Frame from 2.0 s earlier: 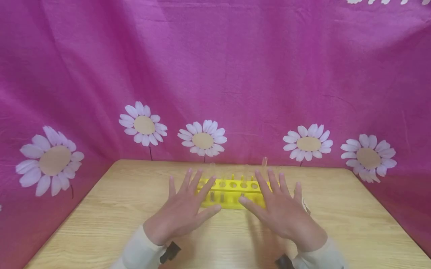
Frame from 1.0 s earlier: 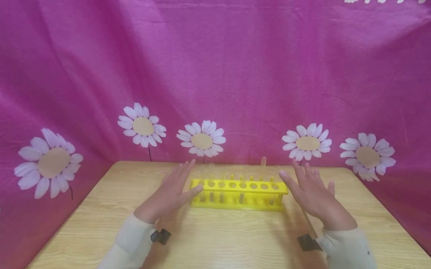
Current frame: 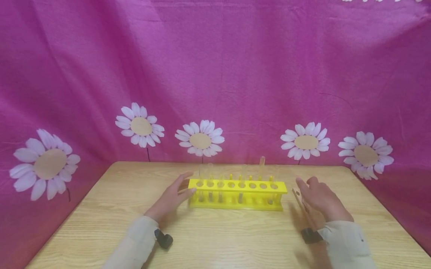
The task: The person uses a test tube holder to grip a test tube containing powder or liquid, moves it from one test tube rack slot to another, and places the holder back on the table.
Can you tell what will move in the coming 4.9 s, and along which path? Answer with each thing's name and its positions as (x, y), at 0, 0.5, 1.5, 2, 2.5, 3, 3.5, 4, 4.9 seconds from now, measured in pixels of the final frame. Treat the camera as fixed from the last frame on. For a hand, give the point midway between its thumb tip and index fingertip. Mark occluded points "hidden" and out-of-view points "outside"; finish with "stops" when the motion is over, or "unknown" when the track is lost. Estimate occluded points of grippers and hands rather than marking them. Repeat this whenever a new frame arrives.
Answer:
wooden test tube holder: (301, 203) (301, 203) (299, 199) (298, 199) (298, 192) (303, 174) (306, 164) (292, 163) (259, 167)
right hand: (301, 179) (299, 197) (307, 206) (307, 208) (307, 204) (311, 183) (310, 171) (295, 171) (267, 176)

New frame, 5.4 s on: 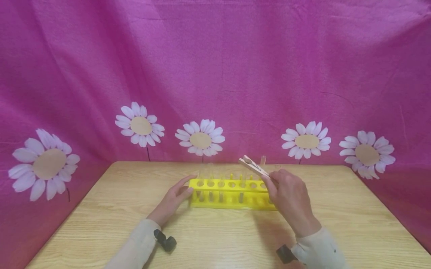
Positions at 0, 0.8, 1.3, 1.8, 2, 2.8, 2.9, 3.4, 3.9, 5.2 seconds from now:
wooden test tube holder: (258, 170) (253, 178) (253, 180) (253, 181) (254, 181) (257, 175) (257, 174) (261, 170) (258, 167) (246, 177)
glass test tube with dark powder: (243, 185) (243, 185) (243, 185) (243, 184) (243, 184) (246, 173) (246, 173) (248, 169) (243, 166) (234, 178)
right hand: (265, 178) (261, 185) (262, 187) (263, 188) (263, 188) (266, 183) (266, 183) (269, 180) (266, 177) (256, 186)

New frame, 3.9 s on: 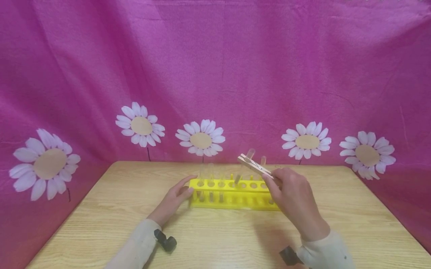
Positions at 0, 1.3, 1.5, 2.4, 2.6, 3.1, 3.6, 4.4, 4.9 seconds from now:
wooden test tube holder: (258, 167) (247, 177) (245, 178) (244, 183) (243, 183) (243, 180) (246, 176) (254, 168) (268, 163)
glass test tube with dark powder: (244, 167) (235, 178) (235, 180) (233, 186) stops
right hand: (266, 177) (256, 186) (255, 187) (253, 191) (253, 192) (254, 189) (256, 186) (261, 178) (273, 170)

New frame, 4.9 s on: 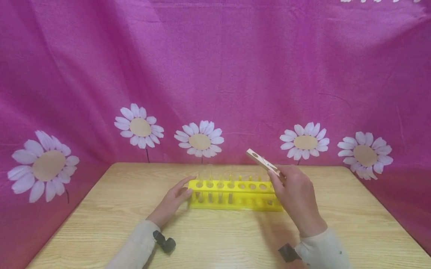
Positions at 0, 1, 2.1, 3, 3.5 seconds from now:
wooden test tube holder: (267, 164) (294, 156) (301, 181) (302, 198) (302, 200)
right hand: (271, 170) (299, 161) (307, 189) (311, 207) (311, 208)

